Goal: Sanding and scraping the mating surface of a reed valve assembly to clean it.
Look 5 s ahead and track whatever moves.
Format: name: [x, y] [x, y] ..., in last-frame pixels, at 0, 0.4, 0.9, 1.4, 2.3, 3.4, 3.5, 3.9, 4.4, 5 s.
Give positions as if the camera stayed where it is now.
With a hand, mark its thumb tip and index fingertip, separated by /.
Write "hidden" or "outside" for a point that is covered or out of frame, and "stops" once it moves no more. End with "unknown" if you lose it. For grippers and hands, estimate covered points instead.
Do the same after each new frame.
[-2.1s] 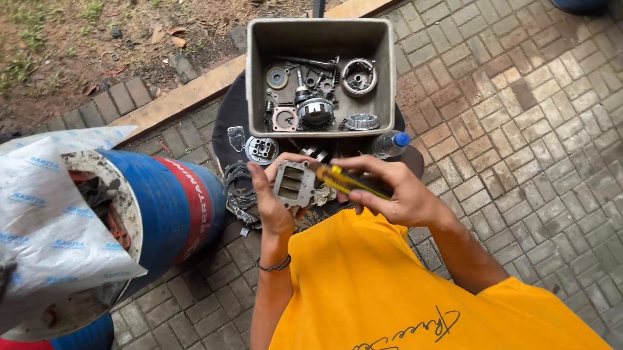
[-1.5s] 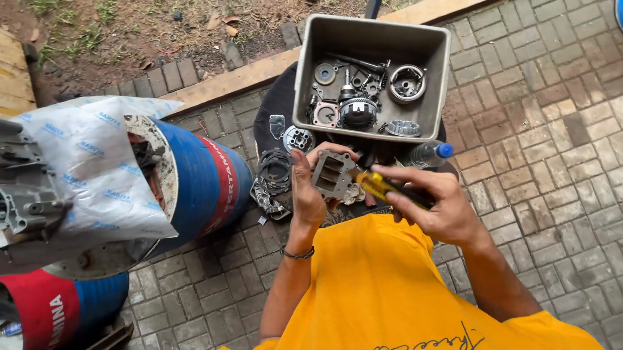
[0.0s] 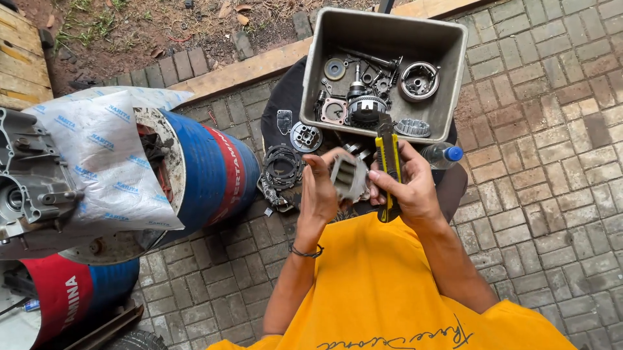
silver metal reed valve assembly: [349, 177] [353, 179] [348, 180] [343, 170] [334, 176] stops
yellow and black utility knife: [388, 170] [376, 175] [371, 172] [380, 177] [388, 199] [386, 198] [383, 201] stops
left hand: [302, 153]/[359, 172] [329, 145]/[337, 193] [330, 139]/[346, 182] [313, 141]/[351, 149] [318, 151]/[344, 160] [314, 149]/[342, 158] stops
right hand: [370, 173]/[376, 156] [363, 178]/[367, 162] [358, 176]/[364, 159] [372, 175]/[375, 164] [384, 198]/[367, 178] [381, 194]/[362, 173] [377, 199]/[358, 179] stops

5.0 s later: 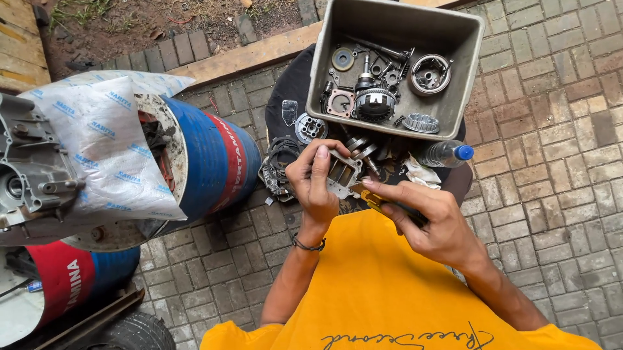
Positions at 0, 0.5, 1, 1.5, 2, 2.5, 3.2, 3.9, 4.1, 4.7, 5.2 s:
silver metal reed valve assembly: [342, 174] [339, 172] [338, 171] [339, 172] [341, 176] [351, 179] [367, 180] [348, 169] [354, 174] [359, 174] [361, 175]
yellow and black utility knife: [391, 207] [393, 199] [394, 190] [395, 198] [397, 202] [414, 192] [389, 183] [406, 187] [409, 206] stops
left hand: [322, 148]/[349, 156] [318, 146]/[346, 155] [318, 144]/[346, 153] [319, 145]/[347, 154] [320, 149]/[350, 160] [320, 169]/[360, 153] [339, 185]/[375, 142] [314, 175]/[362, 146] [322, 170]/[365, 147] [332, 179]/[373, 150] [337, 179]/[375, 153]
right hand: [383, 201]/[364, 180] [382, 195]/[367, 172] [388, 188]/[373, 165] [390, 195]/[373, 173] [389, 199]/[372, 177] [404, 189]/[391, 166] [367, 183]/[387, 126] [401, 181]/[403, 137] [403, 210]/[386, 176] [403, 208]/[382, 178] [401, 210]/[378, 179]

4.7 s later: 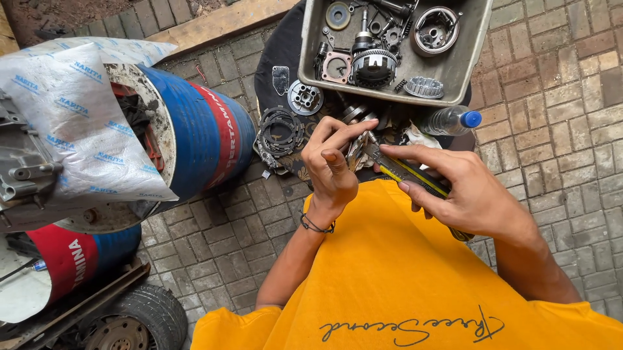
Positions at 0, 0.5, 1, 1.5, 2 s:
yellow and black utility knife: [414, 183] [414, 184] [413, 188] [410, 184] [397, 180]
left hand: [327, 156]/[373, 121] [333, 156]/[376, 123] [332, 156]/[376, 125] [313, 150]/[366, 129] [301, 135]/[353, 125]
right hand: [405, 184]/[382, 151] [403, 186]/[379, 153] [401, 192]/[376, 159] [398, 190]/[377, 156] [390, 182]/[376, 152]

